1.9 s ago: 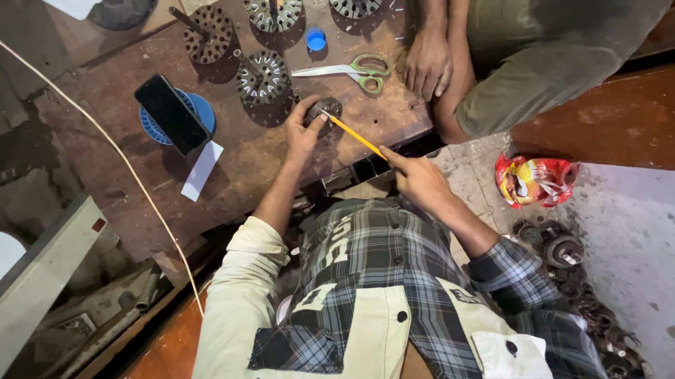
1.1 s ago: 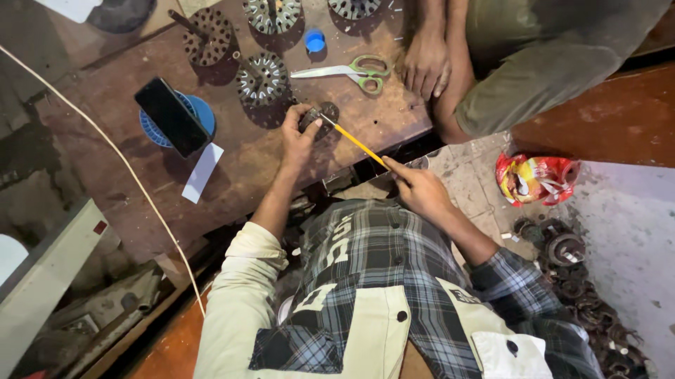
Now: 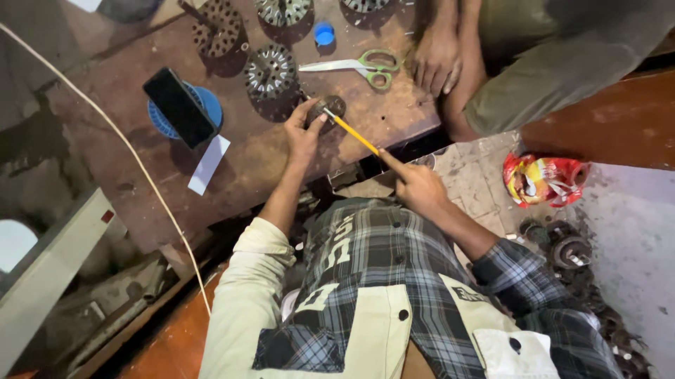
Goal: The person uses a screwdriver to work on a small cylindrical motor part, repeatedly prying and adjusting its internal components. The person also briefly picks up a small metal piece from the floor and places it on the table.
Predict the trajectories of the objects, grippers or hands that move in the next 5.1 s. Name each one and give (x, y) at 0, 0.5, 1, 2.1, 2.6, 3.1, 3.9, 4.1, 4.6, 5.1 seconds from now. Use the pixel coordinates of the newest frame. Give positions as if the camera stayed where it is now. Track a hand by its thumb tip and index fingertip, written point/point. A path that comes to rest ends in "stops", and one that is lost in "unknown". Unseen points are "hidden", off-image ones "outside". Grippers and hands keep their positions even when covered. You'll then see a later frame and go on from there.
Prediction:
screwdriver with yellow shaft and green handle: (374, 151) (377, 165) (381, 161) (380, 159) (373, 155) (378, 160) (380, 151) (379, 150) (386, 137) (380, 145)
left hand: (324, 117)/(317, 102) (325, 115)/(319, 101) (326, 115)/(316, 101) (329, 114)/(321, 102) (329, 108)/(322, 94) (325, 111)/(318, 97) (333, 109)/(323, 95) (334, 108)/(325, 96) stops
right hand: (400, 180)/(382, 150) (384, 174)/(376, 155) (396, 178)/(385, 158) (398, 178)/(387, 156) (381, 165)/(377, 147) (385, 173)/(375, 147) (395, 174)/(386, 151) (396, 173)/(384, 149) (408, 153)/(387, 134) (404, 169)/(385, 141)

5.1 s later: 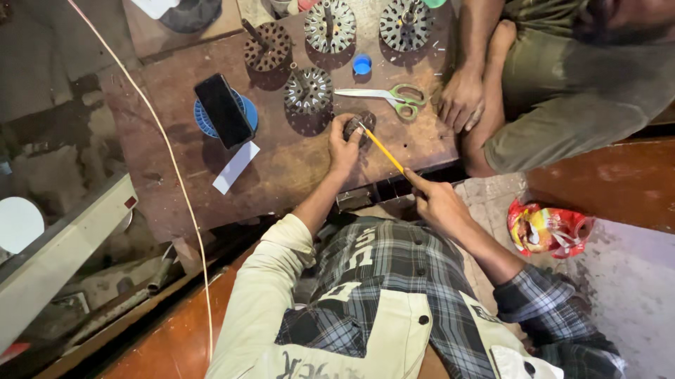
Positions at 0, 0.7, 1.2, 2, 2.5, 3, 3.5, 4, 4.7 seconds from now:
screwdriver with yellow shaft and green handle: (401, 169) (413, 174) (410, 179) (412, 181) (428, 195) (418, 195) (410, 184) (406, 143) (379, 126)
small dark cylindrical motor stator: (360, 127) (356, 127) (350, 129) (353, 127) (363, 129) (364, 129) (365, 128) (367, 134) (341, 145)
left hand: (360, 127)/(354, 116) (348, 117)/(346, 116) (343, 114)/(341, 118) (338, 109)/(339, 117) (364, 126)/(358, 122) (369, 129)/(363, 106) (375, 119)/(360, 104) (371, 125)/(361, 109) (339, 135)/(330, 127)
right hand: (420, 194)/(406, 166) (427, 196)/(416, 170) (422, 201)/(414, 177) (420, 199)/(417, 176) (435, 214)/(431, 192) (433, 226)/(423, 198) (418, 205)/(413, 185) (407, 148)/(397, 142) (370, 153)/(369, 132)

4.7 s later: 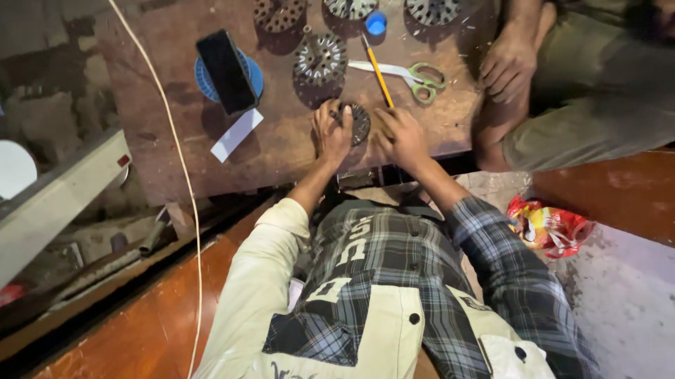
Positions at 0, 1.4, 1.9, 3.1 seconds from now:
screwdriver with yellow shaft and green handle: (391, 106) (387, 101) (387, 101) (421, 171)
small dark cylindrical motor stator: (349, 122) (356, 129) stops
left hand: (348, 111)/(339, 102) (356, 126)/(347, 105) (363, 129)/(352, 106) (356, 120)/(358, 105)
right hand: (379, 134)/(380, 112) (382, 109)/(382, 108) (374, 123)/(372, 116) (426, 181)/(423, 163)

